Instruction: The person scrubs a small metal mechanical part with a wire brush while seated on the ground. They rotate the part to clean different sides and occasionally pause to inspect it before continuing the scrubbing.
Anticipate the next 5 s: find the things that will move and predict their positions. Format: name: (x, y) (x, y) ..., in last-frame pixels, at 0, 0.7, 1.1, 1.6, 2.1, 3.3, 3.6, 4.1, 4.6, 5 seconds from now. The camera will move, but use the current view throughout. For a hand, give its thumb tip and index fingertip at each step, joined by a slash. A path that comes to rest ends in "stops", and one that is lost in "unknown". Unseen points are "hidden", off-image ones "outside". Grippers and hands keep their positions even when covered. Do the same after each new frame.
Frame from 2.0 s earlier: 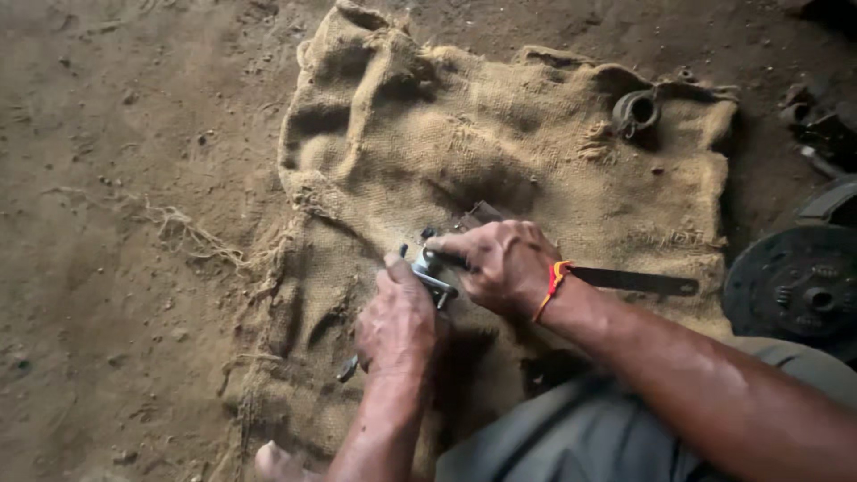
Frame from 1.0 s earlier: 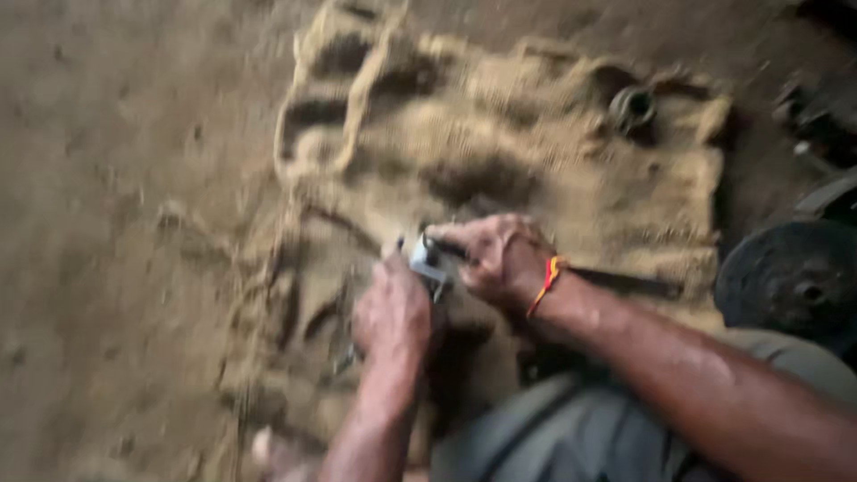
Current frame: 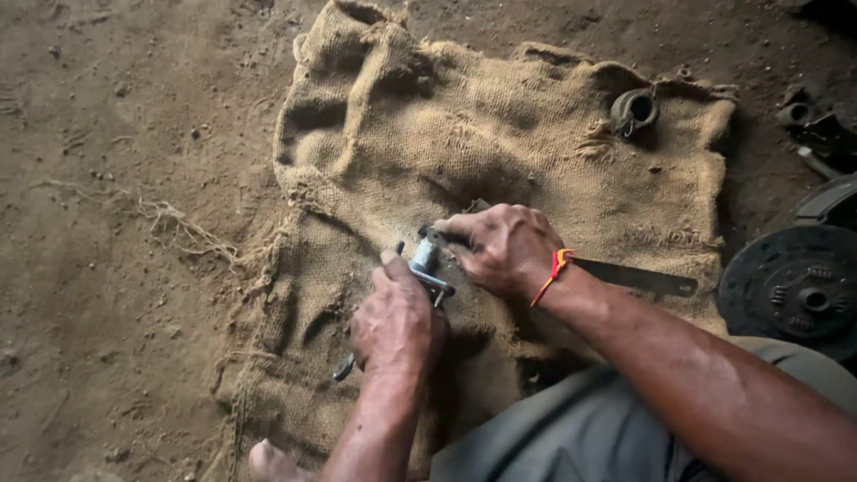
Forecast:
left hand: (413, 286)/(383, 256) (443, 318)/(382, 254) (473, 312)/(383, 257) (443, 303)/(381, 250) (439, 304)/(377, 250) (442, 303)/(383, 247) (445, 295)/(386, 243) (442, 293)/(388, 241) (444, 296)/(386, 243) (441, 301)/(380, 247)
right hand: (452, 248)/(437, 230) (456, 241)/(446, 219) (449, 251)/(441, 231) (453, 249)/(441, 226) (444, 251)/(438, 240) (432, 251)/(435, 241) (431, 264)/(428, 246) (437, 266)/(427, 246) (437, 268)/(429, 245) (447, 245)/(449, 233)

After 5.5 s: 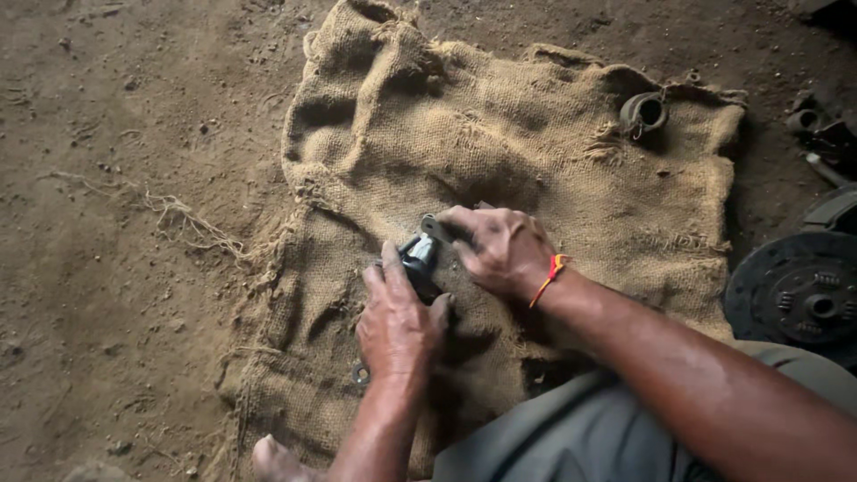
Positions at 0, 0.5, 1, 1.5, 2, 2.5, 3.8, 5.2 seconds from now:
flat hacksaw blade: (439, 229) (442, 231) (604, 290) (445, 241) (441, 221) (438, 224) (438, 233) (441, 234)
left hand: (447, 300)/(383, 242) (448, 302)/(382, 240) (447, 298)/(388, 236) (448, 296)/(386, 233) (447, 297)/(375, 240) (457, 295)/(377, 262) (468, 294)/(391, 275) (468, 296)/(396, 284)
right hand: (450, 239)/(438, 214) (449, 240)/(437, 217) (443, 255)/(431, 232) (441, 250)/(435, 233) (454, 230)/(446, 208) (451, 235)/(438, 208) (448, 247)/(430, 220) (449, 248)/(439, 223)

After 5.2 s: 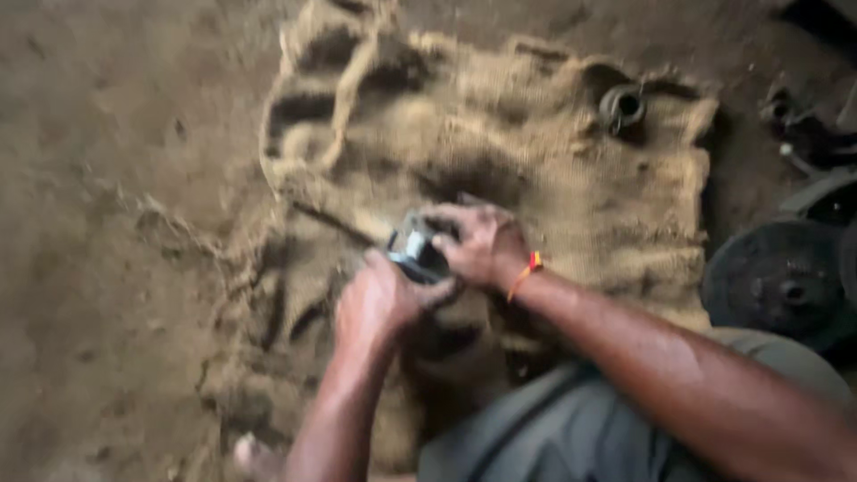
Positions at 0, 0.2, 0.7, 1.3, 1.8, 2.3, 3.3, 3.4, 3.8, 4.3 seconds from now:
flat hacksaw blade: (426, 224) (423, 234) (425, 220) (429, 228) (416, 241) (419, 240) (426, 219) stops
left hand: (453, 285)/(382, 275) (454, 285)/(376, 269) (460, 285)/(377, 269) (455, 282)/(379, 266) (452, 290)/(375, 275) (453, 289)/(376, 269) (425, 287)/(376, 252) (410, 282)/(375, 259) (392, 266)/(376, 261) (406, 274)/(375, 262)
right hand: (434, 238)/(424, 213) (433, 250)/(417, 225) (439, 239)/(425, 207) (434, 244)/(417, 215) (434, 257)/(418, 228) (433, 254)/(418, 226) (439, 234)/(423, 205) (440, 234)/(424, 206) (435, 242)/(415, 210) (441, 231)/(428, 206)

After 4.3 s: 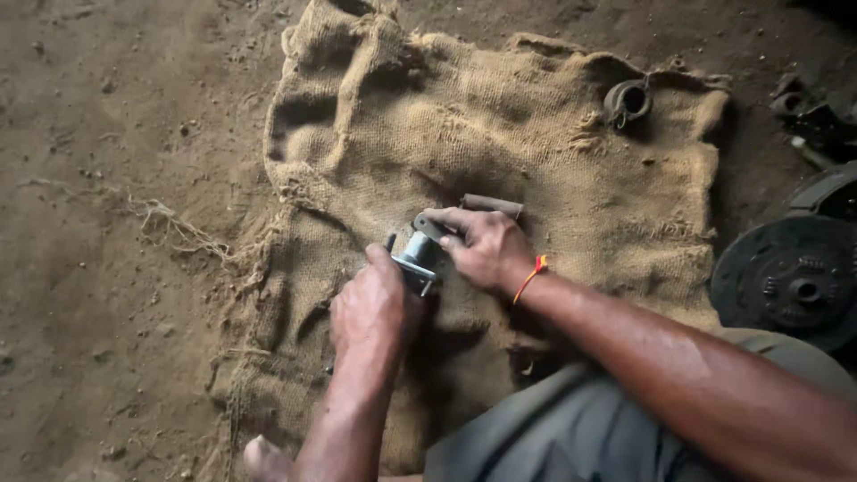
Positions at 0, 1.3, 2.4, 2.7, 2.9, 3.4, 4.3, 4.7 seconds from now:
small metal mechanical part with flange: (415, 260) (403, 256) (401, 260) (398, 263) (398, 267) (396, 259) (397, 255) (396, 267)
flat hacksaw blade: (430, 228) (425, 221) (417, 242) (419, 244) (410, 250) (405, 242) (409, 233) (411, 256)
left hand: (406, 283)/(376, 271) (423, 278)/(380, 264) (428, 276)/(379, 254) (423, 281)/(366, 255) (421, 279)/(377, 260) (421, 272)/(377, 255) (417, 270)/(373, 258) (421, 281)/(371, 255)
right hand: (441, 240)/(428, 215) (438, 233)/(419, 201) (422, 256)/(398, 228) (420, 257)/(407, 227) (421, 266)/(402, 234) (416, 248)/(399, 219) (419, 250)/(404, 217) (421, 262)/(400, 239)

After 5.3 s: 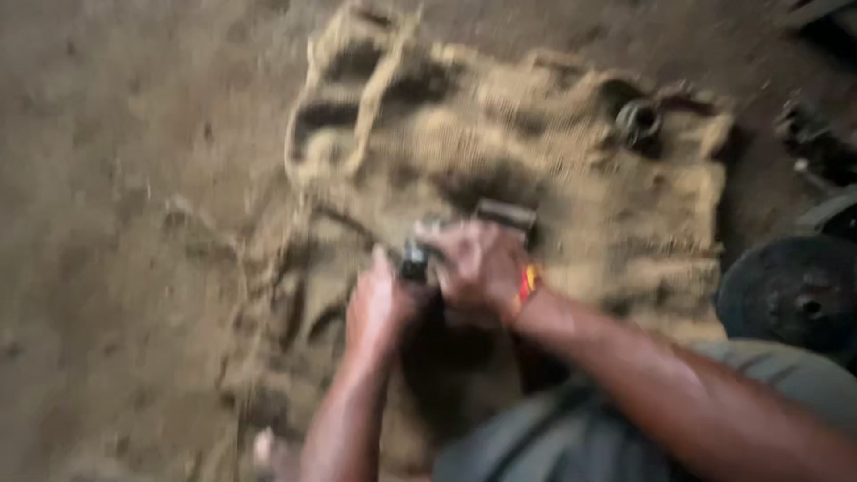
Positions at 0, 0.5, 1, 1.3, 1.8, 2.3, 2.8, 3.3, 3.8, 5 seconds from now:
flat hacksaw blade: (428, 250) (615, 323) (420, 232) (419, 240) (422, 235) (422, 230) (421, 237) (416, 236) (435, 234) (428, 246)
left hand: (434, 287)/(377, 245) (422, 276)/(379, 244) (434, 278)/(386, 258) (432, 277)/(387, 264) (427, 273)/(383, 258) (428, 278)/(384, 259) (427, 276)/(382, 259) (423, 286)/(375, 252) (408, 289)/(390, 272) (425, 281)/(392, 257)
right hand: (430, 258)/(414, 225) (439, 267)/(414, 240) (433, 242)/(410, 221) (429, 254)/(413, 231) (433, 248)/(417, 225) (437, 243)/(418, 222) (431, 254)/(413, 225) (427, 250)/(410, 225) (438, 238)/(425, 214) (452, 269)/(420, 230)

